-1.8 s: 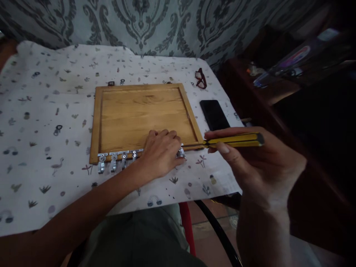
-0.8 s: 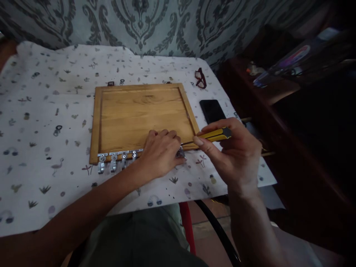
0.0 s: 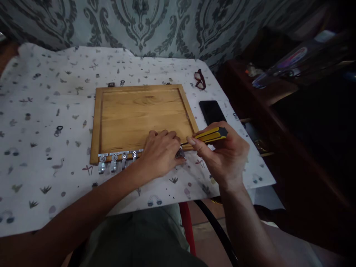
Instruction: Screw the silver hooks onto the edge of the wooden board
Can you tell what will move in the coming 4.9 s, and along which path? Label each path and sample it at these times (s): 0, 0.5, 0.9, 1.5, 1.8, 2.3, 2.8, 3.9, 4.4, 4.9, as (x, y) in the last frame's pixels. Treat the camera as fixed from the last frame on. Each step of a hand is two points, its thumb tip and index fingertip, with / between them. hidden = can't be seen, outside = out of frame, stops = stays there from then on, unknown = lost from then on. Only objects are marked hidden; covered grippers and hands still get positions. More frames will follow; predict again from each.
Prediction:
yellow and black screwdriver: (207, 136) (211, 140) (207, 137) (204, 137) (208, 135) (199, 125) (201, 123) (204, 123) stops
left hand: (183, 157)/(175, 148) (182, 157)/(175, 148) (183, 158)/(175, 148) (180, 154)/(175, 145) (214, 136)/(218, 131) (206, 126)/(211, 128) (206, 124)/(213, 126) (210, 125)/(216, 128) stops
right hand: (182, 137)/(197, 141) (197, 144)/(200, 132) (193, 140)/(200, 137) (187, 141)/(202, 140) (189, 140)/(205, 141) (184, 171)/(186, 137) (182, 162)/(182, 140) (179, 160)/(178, 142) (180, 159)/(176, 144) (178, 160)/(174, 147)

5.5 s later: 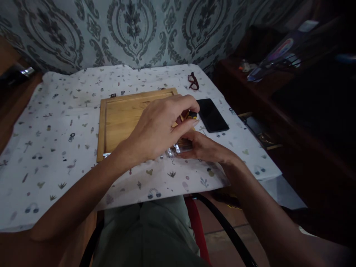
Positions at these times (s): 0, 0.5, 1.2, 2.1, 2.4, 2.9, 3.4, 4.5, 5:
yellow and black screwdriver: (188, 116) (191, 117) (188, 112) hidden hidden hidden hidden hidden (188, 127)
left hand: (190, 120)/(197, 117) (192, 120)/(198, 119) (193, 113)/(200, 115) (225, 101)/(228, 114) (219, 79)/(217, 102) (233, 52)/(215, 105) (224, 49)/(214, 105) (224, 59)/(213, 102) (217, 59)/(214, 107)

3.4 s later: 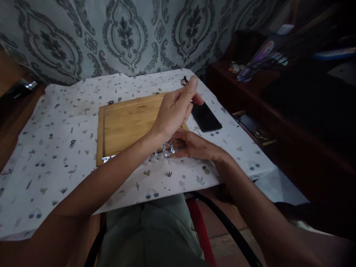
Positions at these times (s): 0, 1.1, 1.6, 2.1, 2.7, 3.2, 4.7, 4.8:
left hand: (197, 60)/(198, 106) (200, 67)/(197, 104) (195, 68)/(198, 108) (196, 67)/(200, 106) (198, 77)/(201, 108) (201, 74)/(202, 111) (209, 78)/(203, 114) (213, 84)/(203, 112)

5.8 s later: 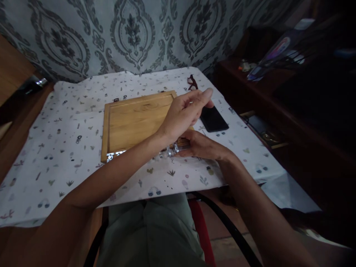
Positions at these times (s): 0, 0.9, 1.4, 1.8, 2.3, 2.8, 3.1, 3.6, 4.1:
left hand: (226, 82)/(209, 110) (211, 72)/(208, 109) (216, 86)/(210, 108) (204, 82)/(203, 104) (215, 75)/(206, 106) (214, 87)/(205, 110) (213, 78)/(206, 112) (216, 86)/(208, 110) (203, 87)/(206, 105)

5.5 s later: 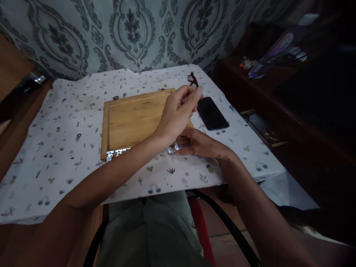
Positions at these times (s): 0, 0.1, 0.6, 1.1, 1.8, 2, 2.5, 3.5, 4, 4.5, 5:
left hand: (210, 81)/(200, 103) (212, 79)/(205, 105) (216, 85)/(206, 108) (210, 72)/(203, 105) (192, 72)/(190, 107) (190, 68)/(189, 108) (205, 70)/(197, 109) (221, 90)/(214, 112) (248, 86)/(224, 119) (234, 83)/(217, 115) (231, 93)/(214, 114)

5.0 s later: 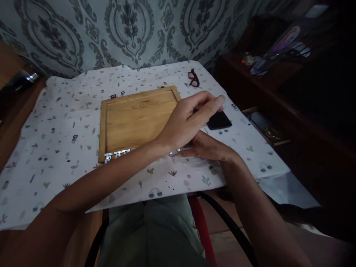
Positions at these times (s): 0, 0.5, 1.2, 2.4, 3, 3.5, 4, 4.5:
left hand: (241, 91)/(221, 115) (253, 89)/(226, 121) (236, 76)/(213, 119) (227, 62)/(214, 107) (225, 64)/(213, 107) (241, 63)/(220, 117) (224, 29)/(215, 98) (219, 48)/(206, 107)
right hand: (174, 153)/(170, 139) (174, 153)/(169, 136) (174, 154)/(167, 142) (173, 154)/(168, 142) (174, 154)/(172, 143) (173, 154)/(171, 144) (174, 153)/(172, 143) (174, 153)/(176, 145)

